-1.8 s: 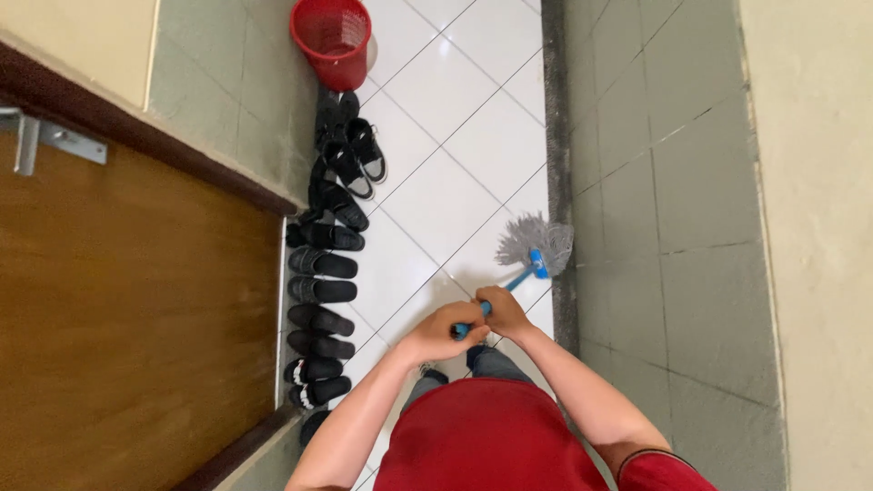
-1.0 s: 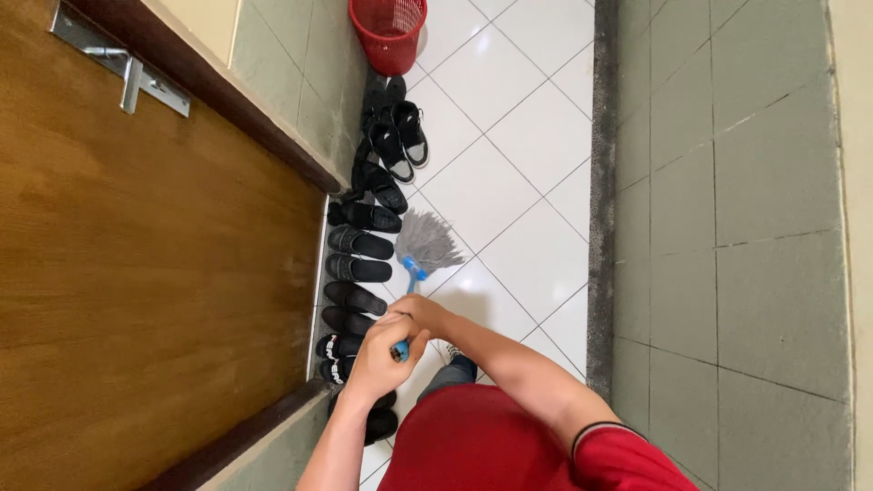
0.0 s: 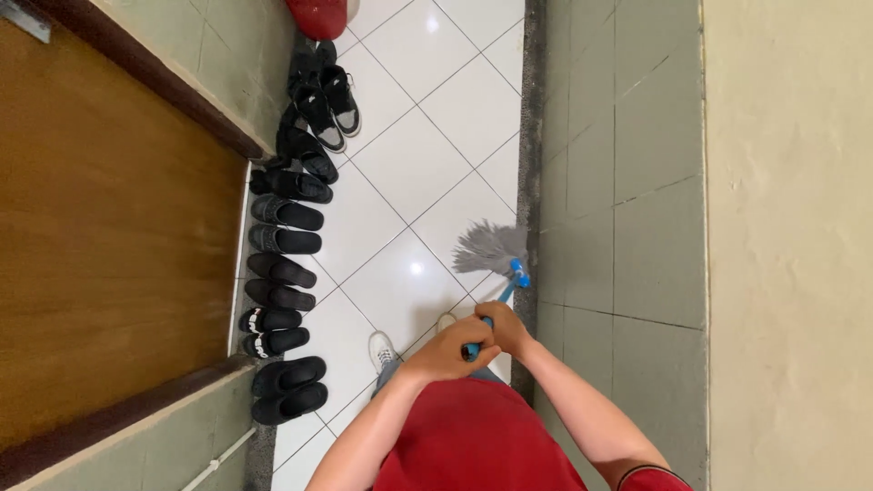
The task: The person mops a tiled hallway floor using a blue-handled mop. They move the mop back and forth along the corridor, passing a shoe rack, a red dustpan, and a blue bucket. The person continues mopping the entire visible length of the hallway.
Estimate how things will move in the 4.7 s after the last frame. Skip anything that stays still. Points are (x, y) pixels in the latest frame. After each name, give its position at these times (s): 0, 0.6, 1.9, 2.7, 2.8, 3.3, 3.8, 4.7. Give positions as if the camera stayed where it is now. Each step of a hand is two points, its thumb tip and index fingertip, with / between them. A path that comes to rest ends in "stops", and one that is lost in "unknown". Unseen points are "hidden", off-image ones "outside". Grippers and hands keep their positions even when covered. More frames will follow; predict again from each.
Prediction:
blue-handled string mop: (516, 278) (363, 288) (524, 376) (314, 395) (287, 402) (376, 445) (512, 474) outside
left hand: (498, 350)/(479, 359) (330, 391)/(299, 411) (472, 449)/(457, 457) outside outside outside outside outside
right hand: (474, 325)/(477, 326) (331, 339)/(351, 348) (467, 400)/(469, 403) (280, 461)/(289, 455) (268, 473)/(275, 462) outside outside/(455, 489) outside

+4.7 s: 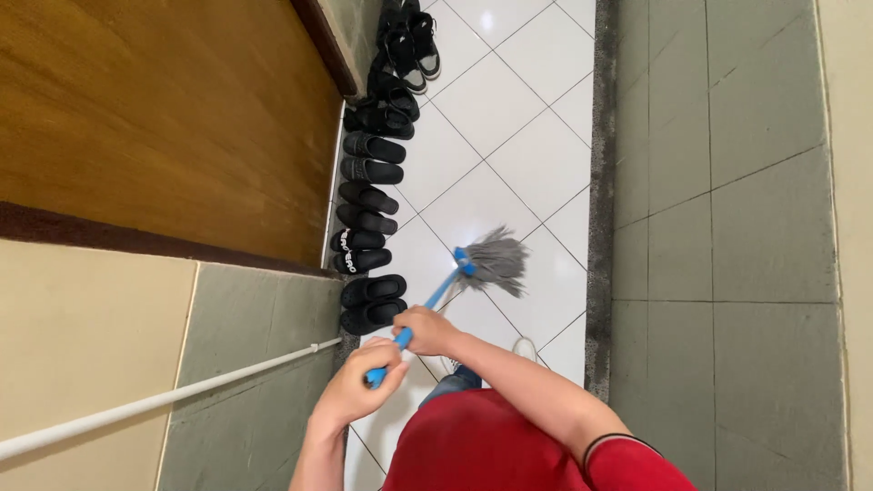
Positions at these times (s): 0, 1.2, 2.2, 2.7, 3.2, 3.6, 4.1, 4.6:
blue-handled string mop: (460, 267) (641, 381) (416, 436) (578, 461) outside outside outside outside
left hand: (406, 362)/(386, 382) (593, 429)/(581, 430) outside outside outside outside outside outside
right hand: (399, 336)/(400, 337) (565, 401)/(566, 401) (394, 472)/(365, 469) outside/(524, 489) outside outside outside outside

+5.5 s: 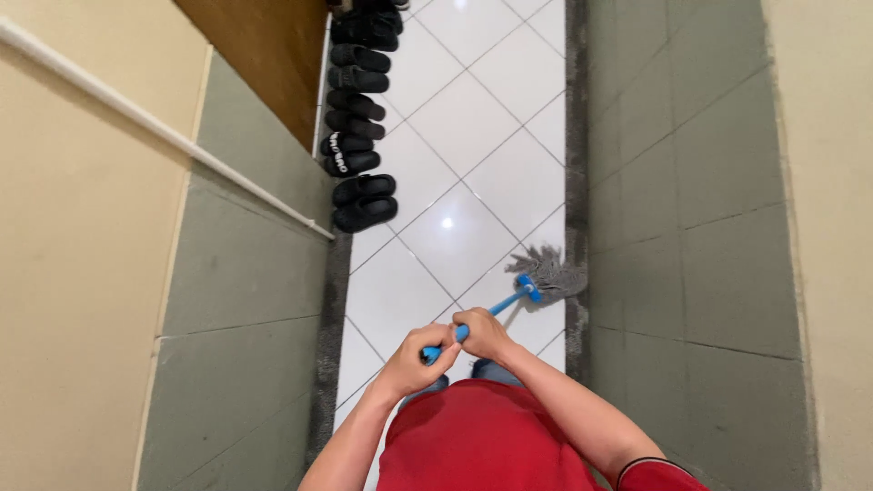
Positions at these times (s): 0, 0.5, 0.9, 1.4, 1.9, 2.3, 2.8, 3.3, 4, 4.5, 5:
blue-handled string mop: (524, 291) (355, 306) (385, 336) (524, 356) (566, 381) (420, 367) (346, 396) (527, 404) (535, 435) (314, 458) (423, 479)
left hand: (459, 347)/(445, 360) (318, 381)/(300, 403) (339, 402)/(328, 416) (489, 417)/(475, 422) (491, 444)/(477, 448) (331, 483)/outside outside (464, 490)/outside outside outside outside
right hand: (451, 334)/(460, 333) (329, 373)/(337, 364) (352, 391)/(363, 383) (467, 401)/(474, 395) (488, 411)/(492, 410) (351, 431)/(366, 430) (317, 465)/(320, 466) (458, 451)/(455, 448) (443, 456)/(450, 459) outside outside

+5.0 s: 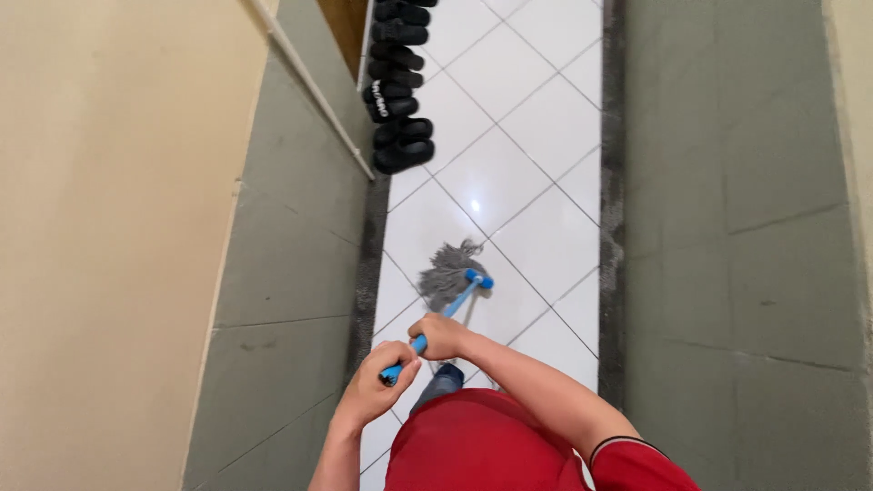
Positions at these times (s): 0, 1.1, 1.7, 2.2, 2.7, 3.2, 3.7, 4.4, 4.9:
blue-handled string mop: (475, 284) (533, 355) (336, 391) (533, 404) (647, 457) (494, 437) (323, 469) outside outside
left hand: (416, 362)/(408, 374) (435, 431)/(434, 437) outside (464, 477)/(456, 482) outside outside outside outside outside
right hand: (418, 347)/(428, 346) (450, 400)/(457, 398) (323, 453)/(328, 451) (462, 441)/(472, 440) (558, 456)/(560, 456) (403, 454)/(409, 452) outside outside outside

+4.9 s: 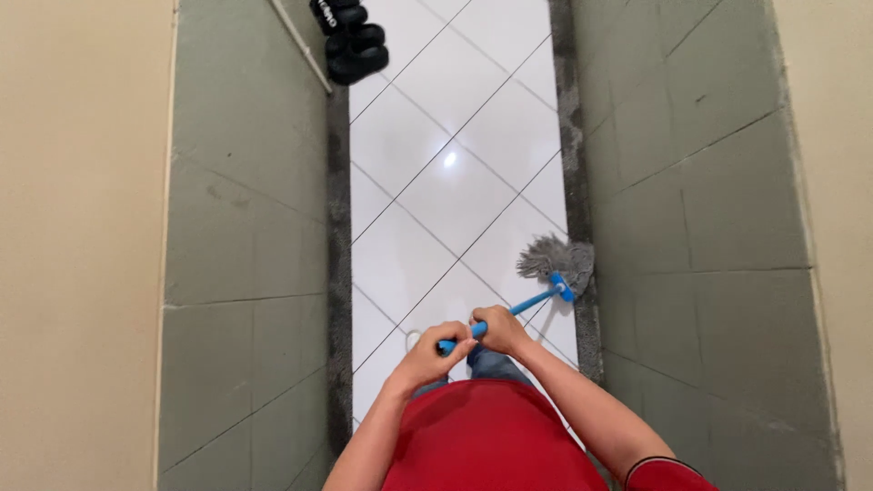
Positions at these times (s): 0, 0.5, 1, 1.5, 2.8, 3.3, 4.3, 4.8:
blue-handled string mop: (555, 289) (364, 300) (351, 332) (529, 335) (317, 429) (517, 425) (463, 466) outside
left hand: (473, 342)/(463, 350) (288, 410)/(293, 419) (304, 423)/(304, 439) (483, 402)/(472, 409) outside outside outside outside
right hand: (470, 328)/(481, 330) (313, 377)/(325, 375) (325, 402)/(331, 398) (466, 381)/(475, 378) (309, 490)/(315, 485) (448, 464)/(456, 463) outside outside

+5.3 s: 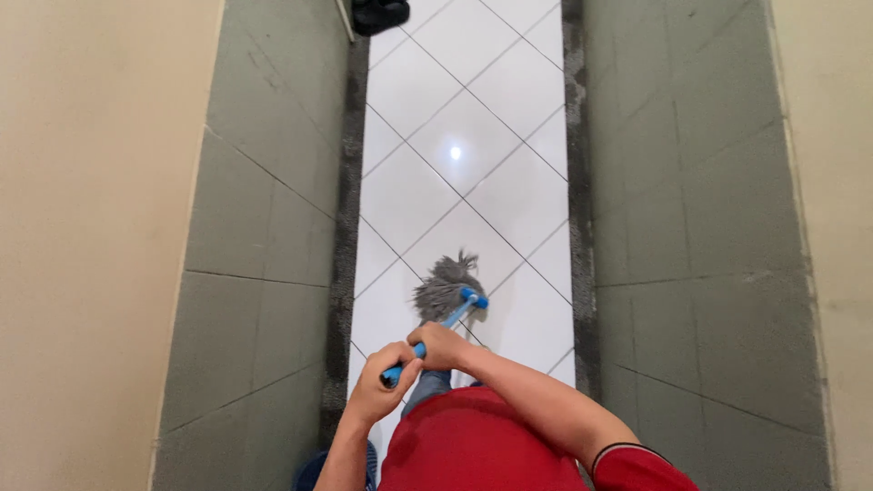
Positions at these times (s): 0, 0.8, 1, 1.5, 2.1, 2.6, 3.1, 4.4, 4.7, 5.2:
blue-handled string mop: (471, 301) (582, 364) (513, 363) (306, 385) (449, 397) (585, 427) (529, 456) outside outside outside
left hand: (418, 361)/(411, 371) (503, 405)/(492, 412) (408, 430)/(403, 441) (287, 487)/outside (377, 486)/outside (516, 478)/(505, 480) outside outside outside outside
right hand: (416, 359)/(427, 356) (499, 382)/(504, 383) (426, 398)/(432, 399) (299, 450)/(306, 442) (394, 447)/(400, 445) (505, 446)/(507, 442) (439, 466)/(444, 465) outside outside outside

